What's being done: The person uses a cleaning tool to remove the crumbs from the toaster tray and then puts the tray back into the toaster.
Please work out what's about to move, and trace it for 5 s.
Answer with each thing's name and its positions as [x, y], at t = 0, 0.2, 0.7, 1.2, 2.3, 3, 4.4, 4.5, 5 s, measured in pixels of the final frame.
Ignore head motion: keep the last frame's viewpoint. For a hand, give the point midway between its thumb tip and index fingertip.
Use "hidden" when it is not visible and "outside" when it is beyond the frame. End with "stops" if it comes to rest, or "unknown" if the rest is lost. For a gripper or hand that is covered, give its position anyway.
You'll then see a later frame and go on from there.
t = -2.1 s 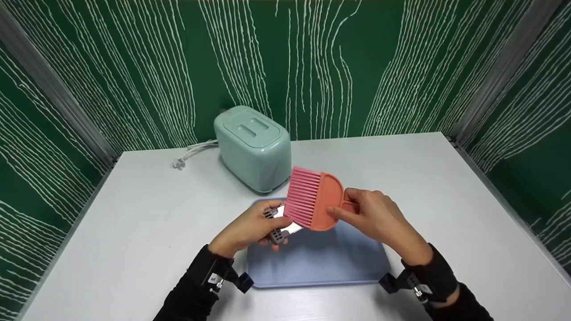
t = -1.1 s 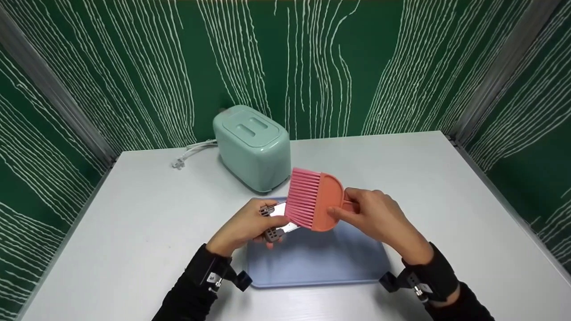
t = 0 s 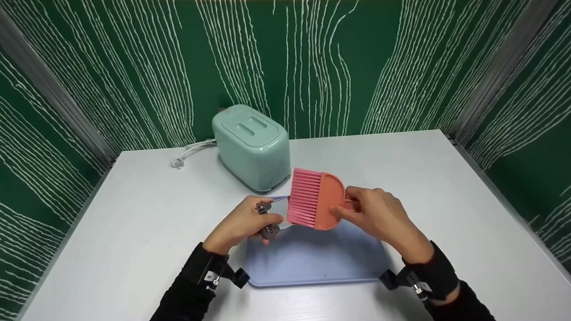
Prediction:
orange hand brush with pink bristles: [321, 201] [321, 201] [327, 202] [333, 202] [341, 195] [317, 197] [334, 200] [335, 200] [340, 197]
right hand: [353, 210] [353, 211] [360, 211] [364, 209] [371, 202] [350, 208] [366, 206] [367, 206] [374, 204]

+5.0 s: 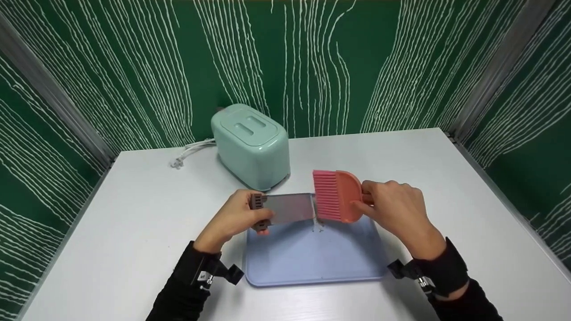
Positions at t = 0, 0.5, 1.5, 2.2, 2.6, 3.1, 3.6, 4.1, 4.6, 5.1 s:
orange hand brush with pink bristles: [340, 196] [329, 182] [327, 187] [331, 195] [335, 188] [333, 187] [330, 193] [333, 196] [341, 193] [326, 220]
right hand: [373, 202] [362, 195] [360, 195] [363, 201] [368, 198] [366, 194] [364, 200] [366, 203] [376, 201] [363, 220]

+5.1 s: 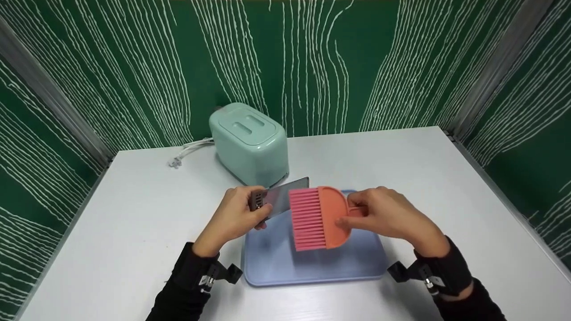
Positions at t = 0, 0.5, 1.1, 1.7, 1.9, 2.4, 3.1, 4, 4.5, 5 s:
orange hand brush with pink bristles: [324, 218] [310, 221] [312, 221] [320, 215] [325, 214] [335, 217] [333, 208] [334, 221] [341, 209] [340, 212]
metal toaster crumb tray: [280, 198] [267, 203] [283, 192] [281, 196] [281, 195] [281, 197] [283, 198] [287, 202] [286, 202] [291, 204]
right hand: [361, 219] [346, 223] [348, 223] [354, 217] [359, 216] [369, 220] [368, 213] [369, 223] [376, 214] [372, 216]

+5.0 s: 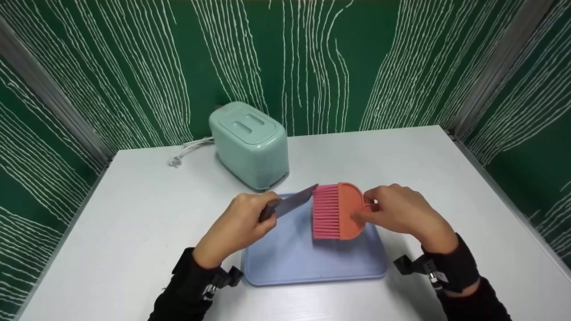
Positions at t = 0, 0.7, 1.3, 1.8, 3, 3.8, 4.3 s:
orange hand brush with pink bristles: [341, 211] [334, 223] [327, 235] [324, 239] [329, 213] [337, 215] [337, 209]
right hand: [372, 215] [367, 225] [363, 234] [360, 237] [364, 217] [372, 217] [367, 213]

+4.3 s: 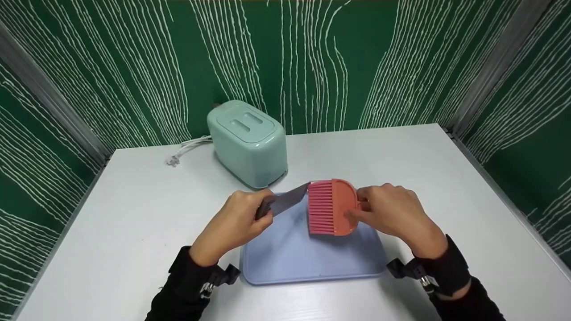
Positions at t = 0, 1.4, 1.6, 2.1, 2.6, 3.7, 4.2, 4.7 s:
orange hand brush with pink bristles: [335, 207] [328, 210] [332, 211] [338, 208] [345, 199] [378, 174] [393, 179] [397, 188]
metal toaster crumb tray: [285, 202] [285, 200] [285, 200] [284, 199] [283, 196] [284, 188] [279, 182] [275, 175]
left hand: [281, 209] [283, 208] [282, 208] [281, 204] [281, 202] [279, 192] [275, 185] [270, 179]
right hand: [366, 211] [357, 212] [363, 213] [369, 211] [376, 205] [409, 184] [420, 188] [424, 203]

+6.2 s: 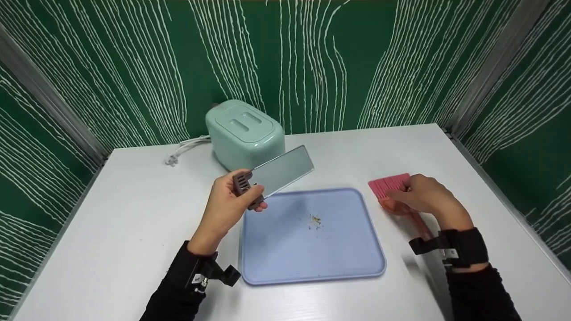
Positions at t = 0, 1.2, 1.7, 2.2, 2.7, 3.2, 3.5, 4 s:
metal toaster crumb tray: [277, 174] [306, 184] [312, 189] [317, 183] [320, 180] [304, 191] [307, 193] [302, 198]
left hand: [273, 179] [312, 201] [325, 214] [324, 215] [311, 201] [283, 177] [272, 160] [272, 148]
right hand: [405, 197] [323, 206] [313, 211] [318, 203] [326, 200] [331, 202] [332, 201] [327, 207]

